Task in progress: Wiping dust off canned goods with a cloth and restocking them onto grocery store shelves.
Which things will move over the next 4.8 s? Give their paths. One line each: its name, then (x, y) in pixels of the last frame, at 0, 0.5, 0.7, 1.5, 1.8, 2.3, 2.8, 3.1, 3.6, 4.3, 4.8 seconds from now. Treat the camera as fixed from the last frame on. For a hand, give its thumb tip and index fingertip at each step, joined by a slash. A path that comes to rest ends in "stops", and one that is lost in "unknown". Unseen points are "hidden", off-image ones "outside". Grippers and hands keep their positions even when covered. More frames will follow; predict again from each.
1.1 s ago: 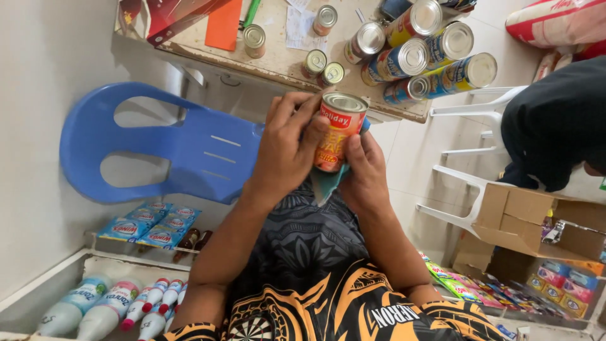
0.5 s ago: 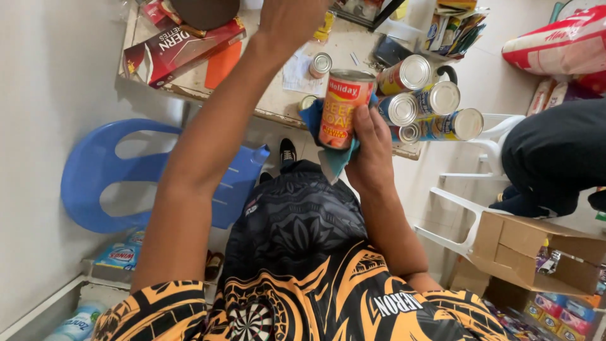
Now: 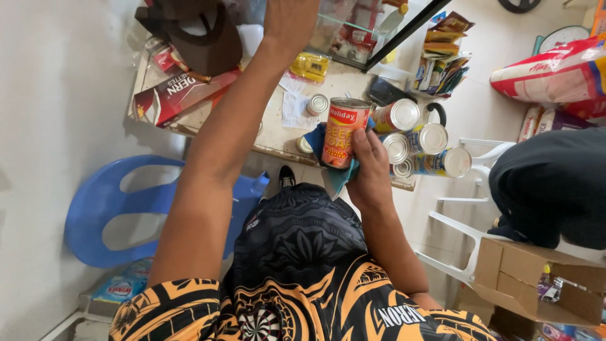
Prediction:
orange Holiday beef loaf can: (343, 133) (341, 128) (343, 127) (338, 139) (321, 178) (326, 241) (325, 266) (307, 268) (317, 294) (305, 295) (303, 305)
blue cleaning cloth: (338, 172) (336, 168) (339, 166) (340, 179) (328, 225) (340, 272) (333, 279) (329, 289) (331, 307) (328, 308) (318, 320)
left hand: (334, 1)/outside (330, 3)/outside (331, 8)/outside (359, 153)/(336, 113) (345, 203)/(310, 150) (340, 272)/(311, 220) (327, 307)/(307, 267) (323, 308)/(295, 267) (318, 327)/(304, 294) outside/(280, 303) outside/(277, 314)
right hand: (361, 132)/(348, 121) (357, 124)/(345, 114) (360, 125)/(348, 114) (368, 144)/(344, 131) (344, 167)/(318, 158) (348, 216)/(321, 211) (347, 235)/(326, 228) (343, 251)/(320, 242) (342, 262)/(323, 261) (332, 264)/(317, 260) (321, 278)/(307, 273)

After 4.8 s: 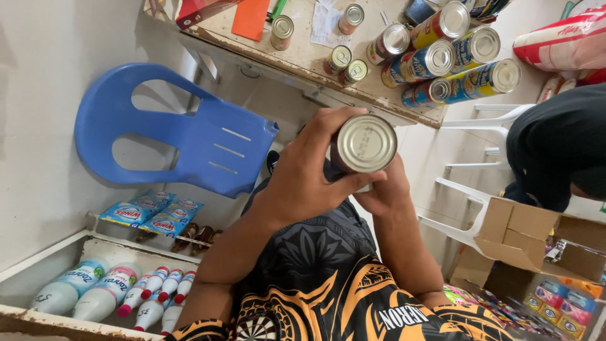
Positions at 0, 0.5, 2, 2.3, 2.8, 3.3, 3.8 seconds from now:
orange Holiday beef loaf can: (362, 147) (368, 139) (306, 102) (296, 132) (277, 239) outside outside
blue cleaning cloth: (364, 187) (374, 181) (379, 84) (361, 82) (312, 161) (287, 240) (320, 299)
left hand: (380, 175)/(358, 108) (394, 168)/(370, 100) (341, 101)/(294, 76) (274, 141)/(270, 111) (277, 262)/(244, 239) outside outside
right hand: (370, 145)/(356, 139) (383, 139)/(365, 132) (414, 77)/(403, 82) (391, 48)/(373, 71) (319, 129)/(302, 149) (272, 227)/(273, 236) (302, 305)/(308, 304)

